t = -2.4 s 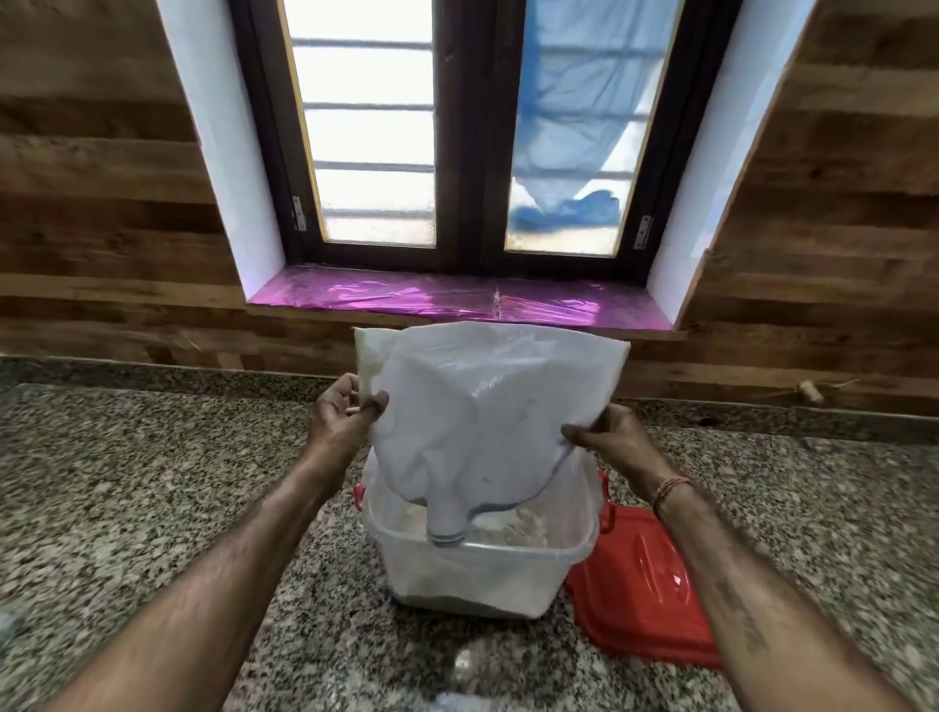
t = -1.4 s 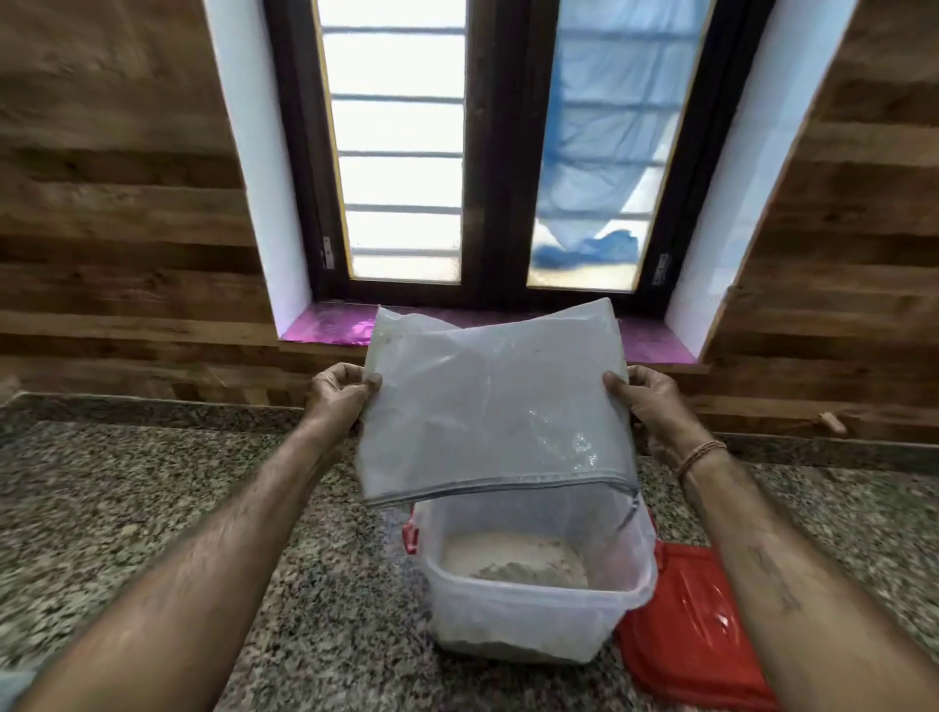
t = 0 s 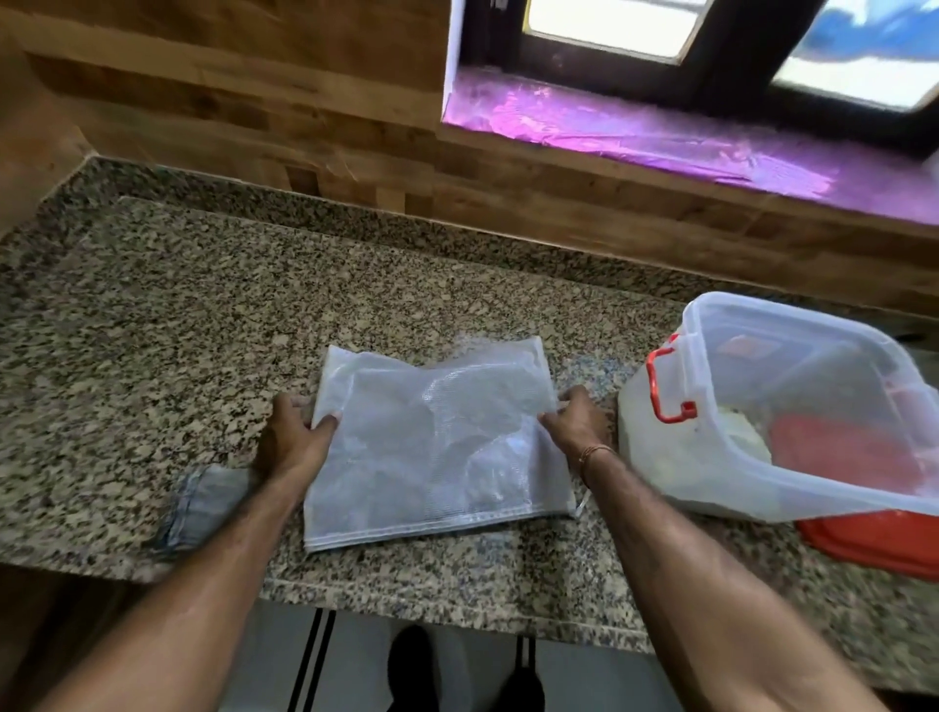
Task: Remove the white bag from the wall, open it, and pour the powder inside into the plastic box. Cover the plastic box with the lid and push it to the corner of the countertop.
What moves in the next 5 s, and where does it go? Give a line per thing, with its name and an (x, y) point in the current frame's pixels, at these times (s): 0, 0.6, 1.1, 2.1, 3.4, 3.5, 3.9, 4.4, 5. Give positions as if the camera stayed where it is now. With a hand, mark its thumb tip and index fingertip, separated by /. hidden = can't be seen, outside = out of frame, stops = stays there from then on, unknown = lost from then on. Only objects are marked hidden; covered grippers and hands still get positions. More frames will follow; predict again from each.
white plastic bag: (437, 445) (397, 423) stops
red plastic lid: (866, 506) (866, 506) (866, 506) (927, 490) (900, 372) (867, 382) (853, 396) (836, 394) (842, 395)
left hand: (337, 413)/(306, 410) (649, 307)/(602, 270) outside/(915, 356) outside/(920, 402) (867, 344)/(751, 334) (800, 366)/(720, 355) (780, 383)/(702, 353) (788, 374)/(669, 354) (768, 364)/(705, 323)
right hand: (544, 416)/(559, 401) (740, 298)/(755, 277) outside outside outside outside/(936, 389) (934, 393)/outside (925, 385)/(918, 413) outside

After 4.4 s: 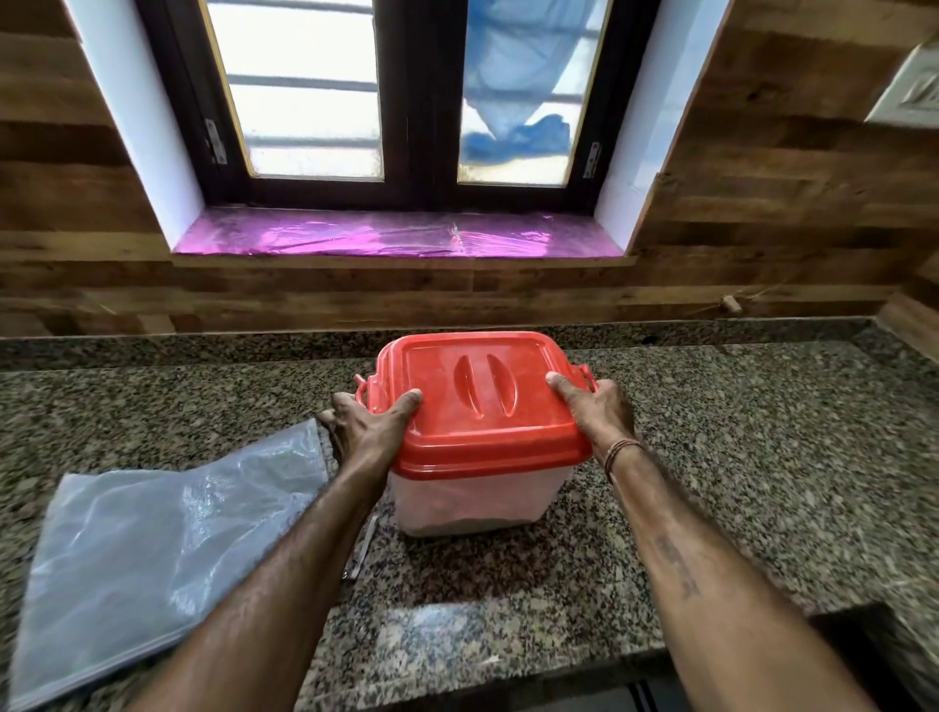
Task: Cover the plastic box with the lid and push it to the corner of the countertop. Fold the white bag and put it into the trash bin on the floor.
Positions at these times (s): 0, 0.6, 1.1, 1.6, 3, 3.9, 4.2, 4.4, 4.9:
white plastic bag: (164, 546) (164, 546) (164, 546) (164, 546) (222, 552) (261, 528) (271, 538) (267, 538) (253, 549)
red plastic lid: (481, 393) (482, 393) (477, 358) (460, 292) stops
clear plastic box with powder: (475, 489) (475, 489) (476, 449) (463, 366) stops
left hand: (421, 388)/(351, 396) (404, 384)/(364, 364) (410, 346)/(391, 367) (406, 278)/(393, 304) (102, 530)/(31, 537) (93, 522)/(82, 518) (93, 538)/(92, 549) (91, 551)/(86, 570) (132, 520)/(140, 537)
right hand: (549, 370)/(576, 393) (567, 369)/(583, 360) (542, 343)/(551, 366) (512, 280)/(522, 305) (278, 541)/(326, 523) (279, 542)/(286, 541) (328, 513)/(315, 532) (322, 511)/(309, 526) (300, 509)/(297, 523)

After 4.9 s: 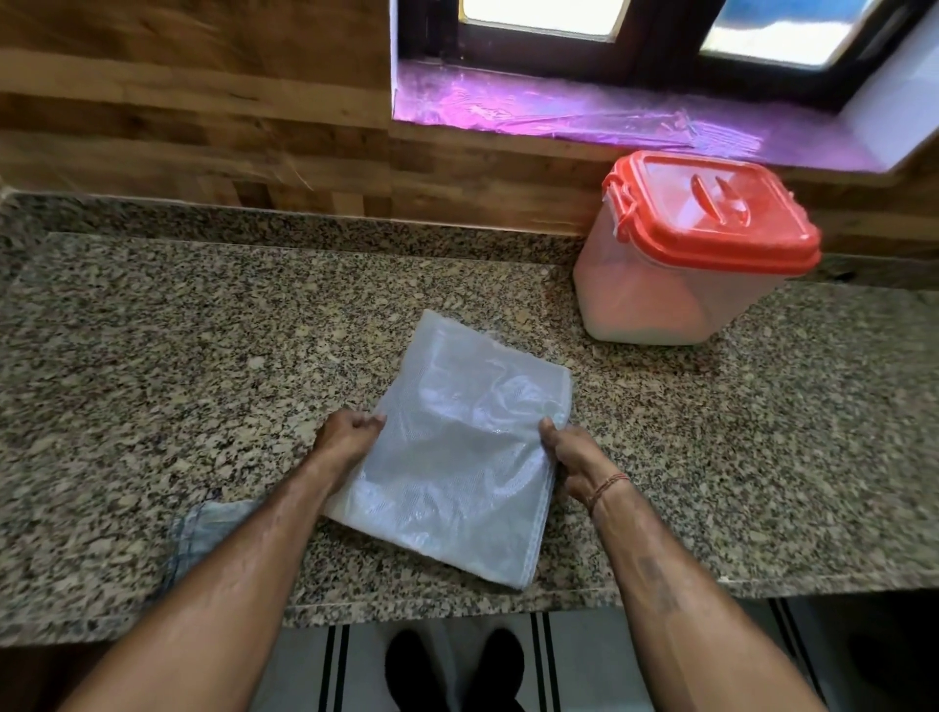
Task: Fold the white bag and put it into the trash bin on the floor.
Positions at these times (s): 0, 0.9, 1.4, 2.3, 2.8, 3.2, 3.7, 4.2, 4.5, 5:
white plastic bag: (462, 448) (464, 435) (455, 408) (458, 462) (465, 462) (465, 443) (444, 463) (343, 629) outside outside
left hand: (381, 413)/(381, 428) (378, 380)/(377, 403) (371, 414)/(362, 443) (403, 515)/(396, 427) (429, 486)/(402, 458) (419, 438)/(407, 457) (399, 425)/(393, 455) outside outside outside
right hand: (541, 423)/(531, 434) (561, 413)/(558, 414) (545, 400)/(546, 413) (545, 455)/(551, 467) (502, 463)/(504, 468) (522, 425)/(513, 440) (505, 423)/(504, 444) (439, 633)/(447, 633) outside outside

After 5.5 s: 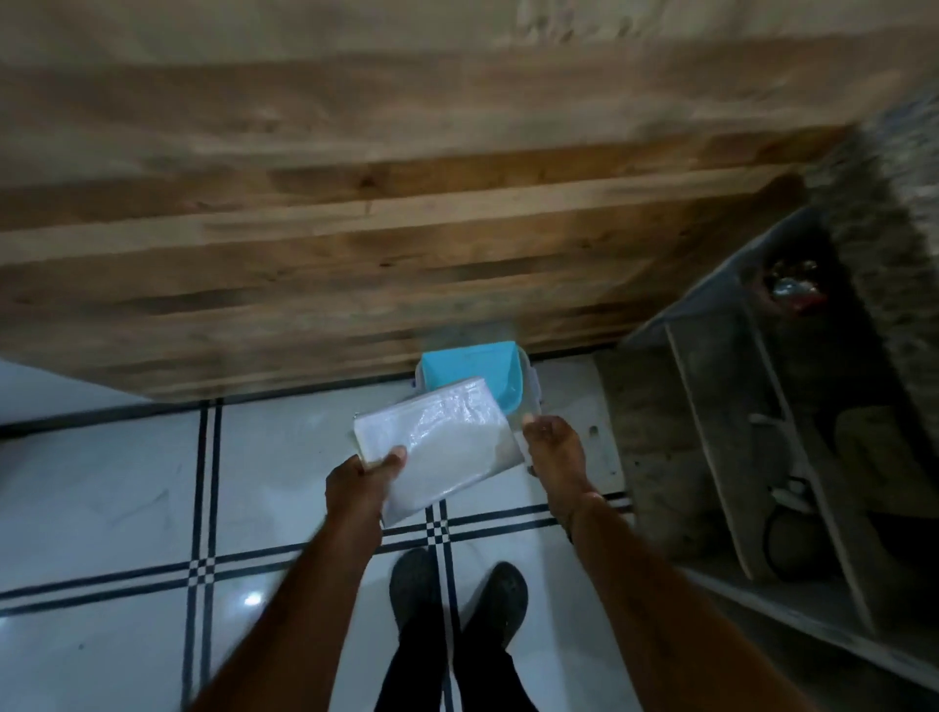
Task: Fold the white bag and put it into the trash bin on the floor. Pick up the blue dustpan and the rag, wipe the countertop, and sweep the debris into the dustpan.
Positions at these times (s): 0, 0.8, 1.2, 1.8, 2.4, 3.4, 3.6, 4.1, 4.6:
white plastic bag: (437, 445) (433, 407) (459, 399) (456, 403) (456, 403) hidden hidden hidden hidden
blue dustpan: (472, 370) (518, 397) (560, 441) (561, 444) outside outside outside outside outside
left hand: (405, 448)/(391, 457) (419, 411)/(411, 417) (457, 397)/(448, 400) (484, 412)/(472, 405) (754, 591)/(712, 521) outside outside outside outside
right hand: (518, 421)/(521, 428) (511, 464)/(516, 471) (552, 507)/(554, 516) (568, 507)/(567, 527) outside outside outside outside outside

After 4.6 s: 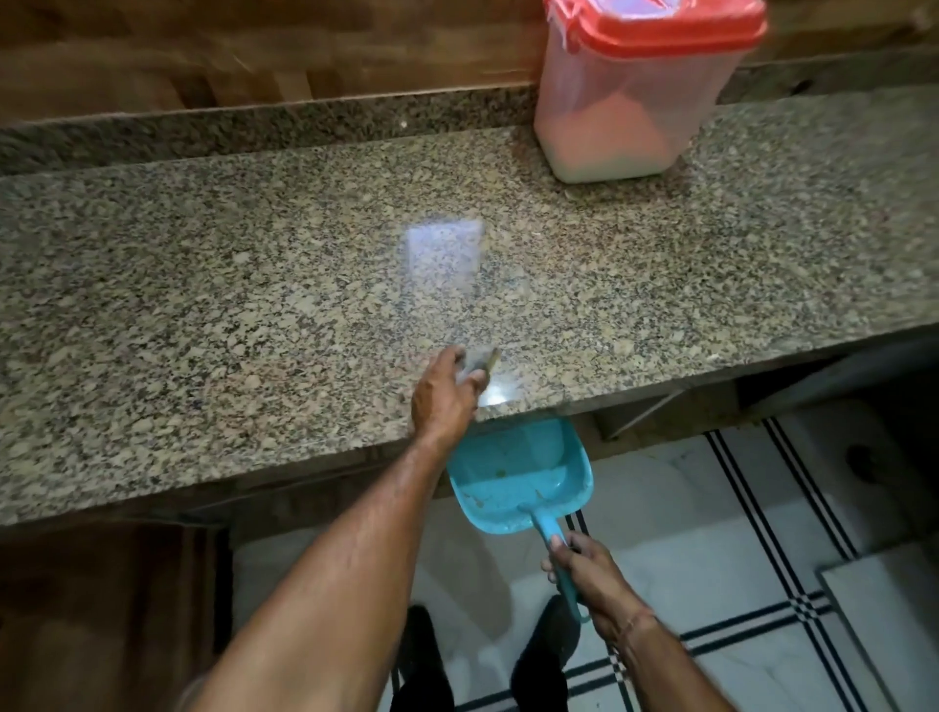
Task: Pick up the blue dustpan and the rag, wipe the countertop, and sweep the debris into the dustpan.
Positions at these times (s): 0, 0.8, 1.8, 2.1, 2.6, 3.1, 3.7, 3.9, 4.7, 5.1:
blue dustpan: (521, 474) (622, 449) (611, 432) (609, 421) (637, 435) (649, 434) (672, 427) (686, 423) (712, 425) (712, 430)
grey folded rag: (474, 364) (468, 344) (568, 317) (481, 248) (581, 254) (639, 251) (650, 235) (577, 199) (740, 300) (691, 288)
left hand: (479, 366)/(472, 351) (488, 347)/(478, 346) (582, 300)/(577, 302) (485, 245)/(479, 252) (585, 250)/(590, 252) (650, 247)/(644, 258) (656, 226)/(657, 233) (582, 201)/(571, 198) (761, 293)/(753, 301) (733, 280)/(713, 287)
right hand: (552, 542)/(549, 555) (667, 503)/(656, 508) (646, 476)/(639, 486) (641, 463)/(638, 466) (677, 488)/(670, 498) (689, 493)/(682, 503) (716, 488)/(703, 496) (721, 481)/(707, 486) (777, 486)/(763, 497) (776, 497)/(763, 505)

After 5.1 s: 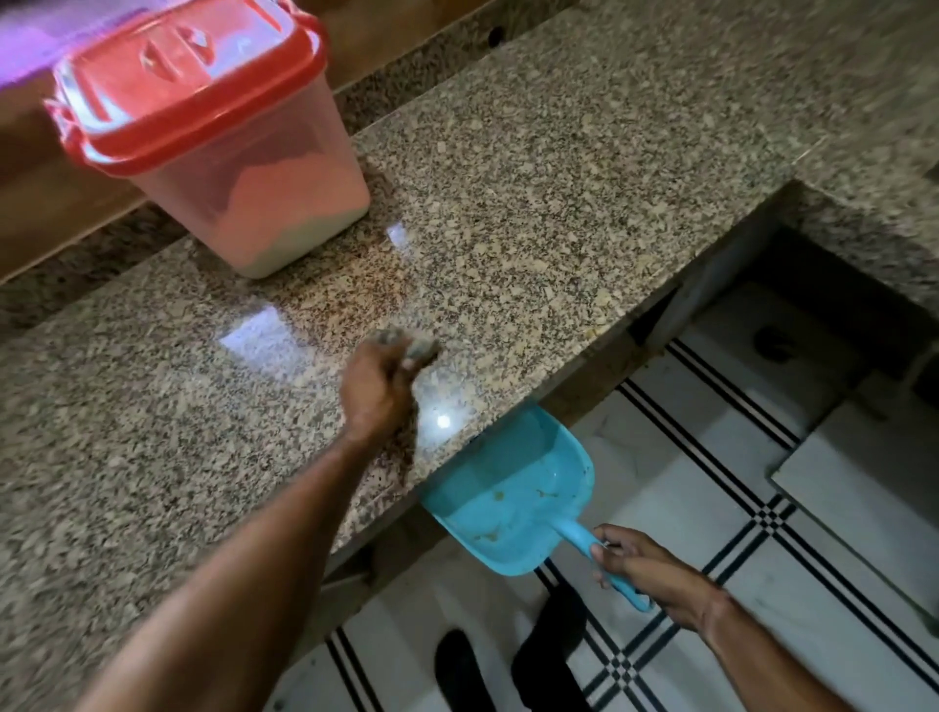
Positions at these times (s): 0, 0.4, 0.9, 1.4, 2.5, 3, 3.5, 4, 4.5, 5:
blue dustpan: (509, 490) (505, 496) (495, 532) (518, 502) (500, 498) (500, 517) (501, 500) (502, 492) (512, 497) (523, 490)
grey folded rag: (414, 352) (339, 406) (436, 411) (461, 391) (480, 410) (482, 468) (471, 405) (484, 412) (458, 413) (478, 419)
left hand: (427, 344)/(424, 349) (337, 408)/(339, 407) (423, 426)/(423, 423) (452, 405)/(446, 399) (471, 401)/(468, 422) (473, 463)/(474, 454) (463, 401)/(462, 407) (481, 413)/(471, 418) (440, 403)/(446, 401) (474, 416)/(468, 426)
right hand: (588, 548)/(584, 557) (585, 565)/(583, 573) (557, 611)/(557, 620) (576, 576)/(572, 583) (571, 565)/(568, 573) (553, 590)/(550, 598) (554, 573)/(551, 581) (559, 561)/(555, 567) (569, 575)/(565, 584) (579, 569)/(574, 575)

